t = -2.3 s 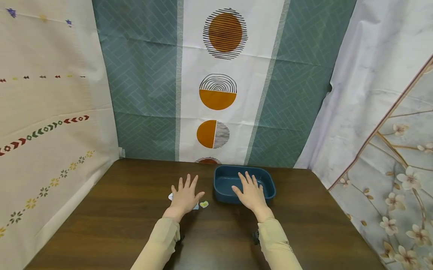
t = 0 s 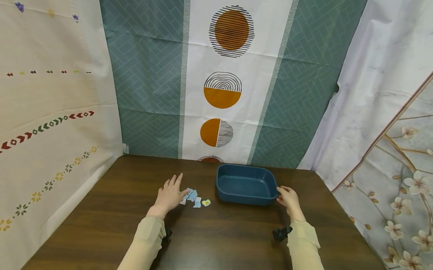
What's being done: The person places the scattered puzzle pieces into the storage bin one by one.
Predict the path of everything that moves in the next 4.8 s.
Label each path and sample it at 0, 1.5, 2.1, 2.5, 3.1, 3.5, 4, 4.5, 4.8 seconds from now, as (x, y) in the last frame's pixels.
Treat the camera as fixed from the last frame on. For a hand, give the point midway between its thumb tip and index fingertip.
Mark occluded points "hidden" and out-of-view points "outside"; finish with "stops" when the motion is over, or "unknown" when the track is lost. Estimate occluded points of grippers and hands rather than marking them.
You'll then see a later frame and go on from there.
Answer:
round white puzzle piece with a dark motif: hidden (176, 194) (177, 195) (177, 194) (191, 180) (213, 174) (230, 173) (251, 176) (254, 181)
left hand: (182, 183) (173, 196) (174, 197) (173, 196) (188, 183) (210, 176) (228, 175) (248, 179) (251, 185)
right hand: (278, 188) (275, 193) (275, 195) stops

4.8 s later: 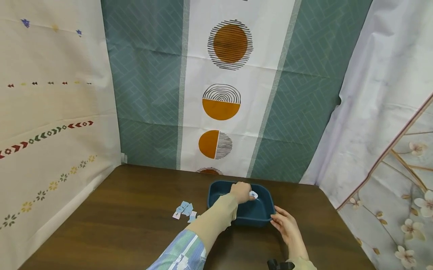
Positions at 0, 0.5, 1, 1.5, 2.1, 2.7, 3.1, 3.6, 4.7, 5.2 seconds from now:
left hand: (250, 198) (252, 204) (251, 205) (250, 201) (247, 192) (231, 186) (209, 183) (187, 190) (175, 218) (175, 218)

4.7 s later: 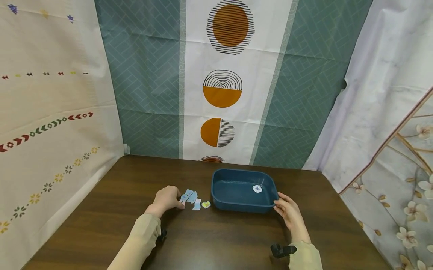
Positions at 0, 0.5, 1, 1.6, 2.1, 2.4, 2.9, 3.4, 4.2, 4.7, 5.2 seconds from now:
pink and blue puzzle piece: (183, 200) (183, 200) (180, 199) (178, 192) (193, 181) (207, 177) (229, 178) (239, 182) (246, 187) stops
left hand: (180, 206) (180, 206) (175, 204) (173, 196) (188, 185) (204, 181) (226, 181) (235, 185) (242, 189) stops

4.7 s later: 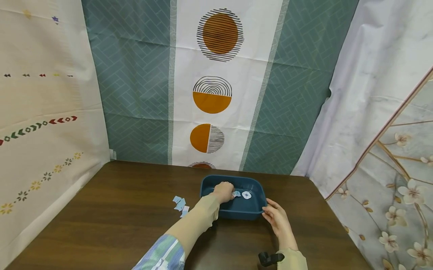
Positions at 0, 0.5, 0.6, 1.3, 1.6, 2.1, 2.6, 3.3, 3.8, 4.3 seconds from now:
left hand: (232, 196) (231, 196) (231, 196) (231, 196) (231, 196) (230, 191) (221, 183) (196, 181) (180, 191) (175, 203)

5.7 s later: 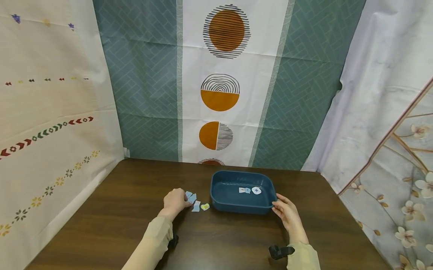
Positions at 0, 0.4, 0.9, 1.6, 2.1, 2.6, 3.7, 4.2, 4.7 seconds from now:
elongated light blue puzzle piece: (191, 199) (189, 199) (188, 198) (196, 184) (211, 178) (225, 177) (232, 186) stops
left hand: (187, 204) (183, 204) (182, 202) (191, 188) (206, 180) (220, 180) (227, 188) (226, 190) (224, 191)

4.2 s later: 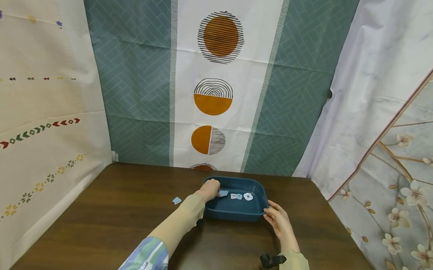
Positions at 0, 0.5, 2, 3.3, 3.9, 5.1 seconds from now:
left hand: (218, 196) (216, 197) (216, 188) (182, 196) (176, 204) (178, 200)

